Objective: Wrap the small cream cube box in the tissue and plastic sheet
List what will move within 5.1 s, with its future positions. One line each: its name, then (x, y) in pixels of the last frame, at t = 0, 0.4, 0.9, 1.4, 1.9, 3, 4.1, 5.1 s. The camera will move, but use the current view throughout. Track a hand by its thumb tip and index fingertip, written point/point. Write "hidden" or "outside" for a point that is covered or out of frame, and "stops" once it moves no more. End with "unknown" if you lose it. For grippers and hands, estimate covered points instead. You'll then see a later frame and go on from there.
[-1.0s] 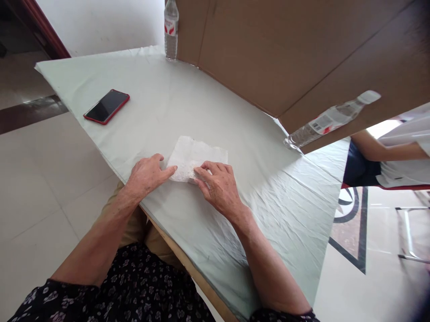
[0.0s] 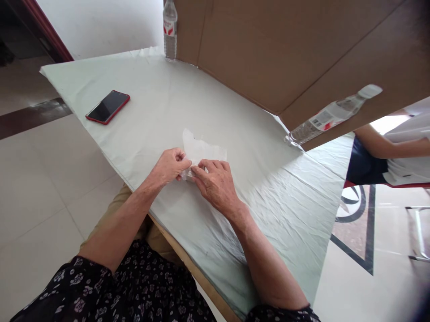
small cream cube box: (192, 171) (198, 173) (200, 171) (202, 173) (201, 173) hidden hidden hidden
translucent white wrapping sheet: (202, 155) (205, 156) (206, 160) (207, 161) (206, 161) (200, 153) (201, 155) (202, 164)
left hand: (189, 164)/(184, 163) (188, 173)/(196, 174) (193, 173)/(198, 173) (192, 175)/(200, 175) (191, 175)/(200, 174) (194, 177)/(199, 153) (197, 173)/(203, 154) (196, 173)/(199, 162)
right hand: (194, 175)/(193, 172) (203, 175)/(199, 168) (219, 173)/(225, 166) (219, 174)/(224, 184) (216, 175)/(227, 163) (201, 180)/(205, 155) (205, 165)/(207, 148) (201, 158)/(199, 161)

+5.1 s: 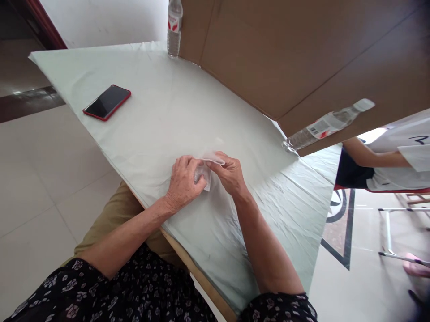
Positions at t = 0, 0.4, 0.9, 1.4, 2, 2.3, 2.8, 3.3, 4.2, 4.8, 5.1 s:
small cream cube box: hidden hidden (204, 177) (203, 168) (201, 176) (200, 176) (200, 175) (199, 175) (198, 176) (198, 173) (204, 167)
translucent white wrapping sheet: (207, 167) (203, 178) (205, 176) (203, 165) (201, 173) (201, 172) (201, 170) (199, 171) (198, 173) (198, 172) (202, 166)
left hand: (200, 175)/(203, 165) (199, 177)/(200, 168) (190, 183)/(203, 167) (199, 172)/(199, 161) (197, 179)/(200, 149) (198, 177)/(199, 150) (198, 178)/(199, 150) (198, 179)/(201, 151) (200, 172)/(201, 160) (199, 164)/(202, 159) (192, 159)/(195, 149)
right hand: (207, 161)/(204, 164) (204, 188)/(201, 172) (208, 178)/(203, 165) (205, 168)/(202, 161) (207, 153)/(204, 161) (206, 154)/(207, 155) (210, 164)/(209, 164) (204, 163)/(202, 167) (203, 164)/(200, 166) (192, 185)/(195, 163) (200, 174)/(202, 160)

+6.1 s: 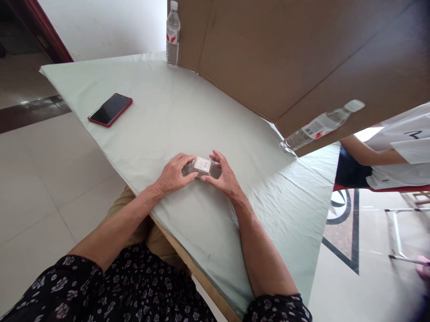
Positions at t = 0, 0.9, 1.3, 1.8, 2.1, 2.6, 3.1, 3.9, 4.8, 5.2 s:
small cream cube box: (202, 166) (204, 162) (202, 165) (202, 164) (202, 165) (204, 169) (192, 192) (204, 170) stops
translucent white wrapping sheet: (202, 166) (204, 161) (202, 165) (202, 164) (202, 165) (204, 167) (198, 174) (203, 163) (207, 161) (208, 162)
left hand: (195, 173)/(198, 160) (195, 171)/(198, 154) (193, 170)/(195, 156) (193, 170)/(196, 161) (193, 169)/(196, 159) (195, 170)/(196, 166) (196, 165)/(193, 162) (198, 169)/(199, 156) (176, 158)/(175, 161) (186, 163)/(188, 150)
right hand: (199, 178)/(209, 150) (202, 170)/(214, 147) (204, 177)/(216, 149) (199, 175)/(209, 152) (211, 167)/(208, 160) (210, 160)/(205, 150) (224, 140)/(220, 127) (214, 159)/(217, 155) (227, 163)/(225, 166) (221, 162)/(223, 154)

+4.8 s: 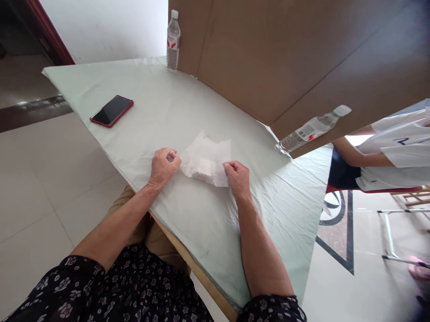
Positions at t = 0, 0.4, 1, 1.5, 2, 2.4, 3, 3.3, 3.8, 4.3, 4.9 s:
small cream cube box: (204, 169) (204, 169) (204, 169) (212, 171) (247, 185) (247, 185) (247, 185) (243, 181) (224, 175) (204, 176) (203, 176)
translucent white wrapping sheet: (206, 161) (206, 162) (203, 173) stops
left hand: (176, 159)/(175, 161) (186, 162)/(188, 150) (190, 164)/(183, 176) (183, 182)/(194, 164) (184, 182)/(194, 165) (183, 175)/(192, 161) (180, 187)/(191, 165) (183, 181)/(190, 165) (189, 189)/(193, 166) stops
right hand: (225, 164)/(223, 167) (219, 162)/(221, 154) (206, 203)/(201, 204) (211, 177)/(210, 165) (242, 181)/(247, 164) (197, 193)/(202, 169) (201, 193)/(205, 170) (230, 183)/(229, 167) (221, 179)/(224, 165) (205, 180)/(206, 168) (209, 183)/(211, 174)

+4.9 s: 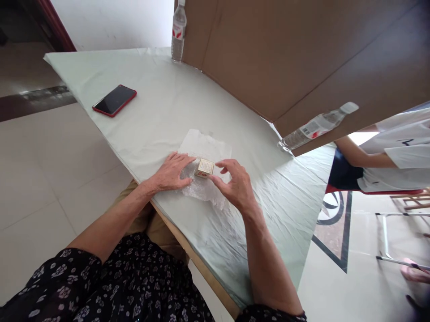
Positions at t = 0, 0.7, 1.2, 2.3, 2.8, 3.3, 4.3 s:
small cream cube box: (205, 169) (204, 168) (204, 168) (205, 168) (204, 169) (202, 172) (195, 172)
translucent white wrapping sheet: (204, 167) (204, 161) (203, 161) (205, 155) (205, 155) (205, 159) (202, 158)
left hand: (189, 179)/(196, 161) (193, 185)/(196, 162) (191, 182)/(192, 184) (200, 168)/(199, 167) (201, 165)/(197, 166) (200, 167)/(197, 167) (178, 161)/(175, 153)
right hand: (210, 176)/(213, 167) (214, 183)/(209, 185) (211, 174)/(209, 160) (213, 174)/(215, 176) (211, 168)/(213, 172) (213, 168)/(214, 170) (197, 178)/(194, 168)

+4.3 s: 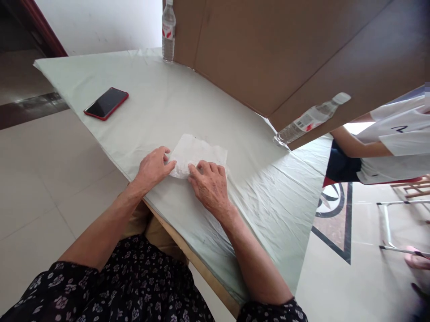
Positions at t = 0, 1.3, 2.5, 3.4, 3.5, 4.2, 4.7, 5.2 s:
small cream cube box: (190, 171) hidden (202, 173) hidden hidden hidden hidden hidden
translucent white wrapping sheet: (198, 157) (207, 158) (208, 162) (207, 157) (205, 156) (202, 154) (204, 159) (202, 158)
left hand: (174, 161)/(170, 153) (192, 171)/(198, 171) (194, 172)/(199, 173) (196, 173)/(201, 173) (197, 174)/(201, 174) (201, 169)/(198, 169) (198, 172)/(200, 166) (198, 172)/(206, 168)
right hand: (192, 177)/(189, 167) (203, 179)/(198, 158) (222, 174)/(230, 168) (205, 165)/(220, 152) (204, 166)/(219, 153) (204, 178)/(202, 152) (211, 158)/(216, 153) (200, 152)/(206, 151)

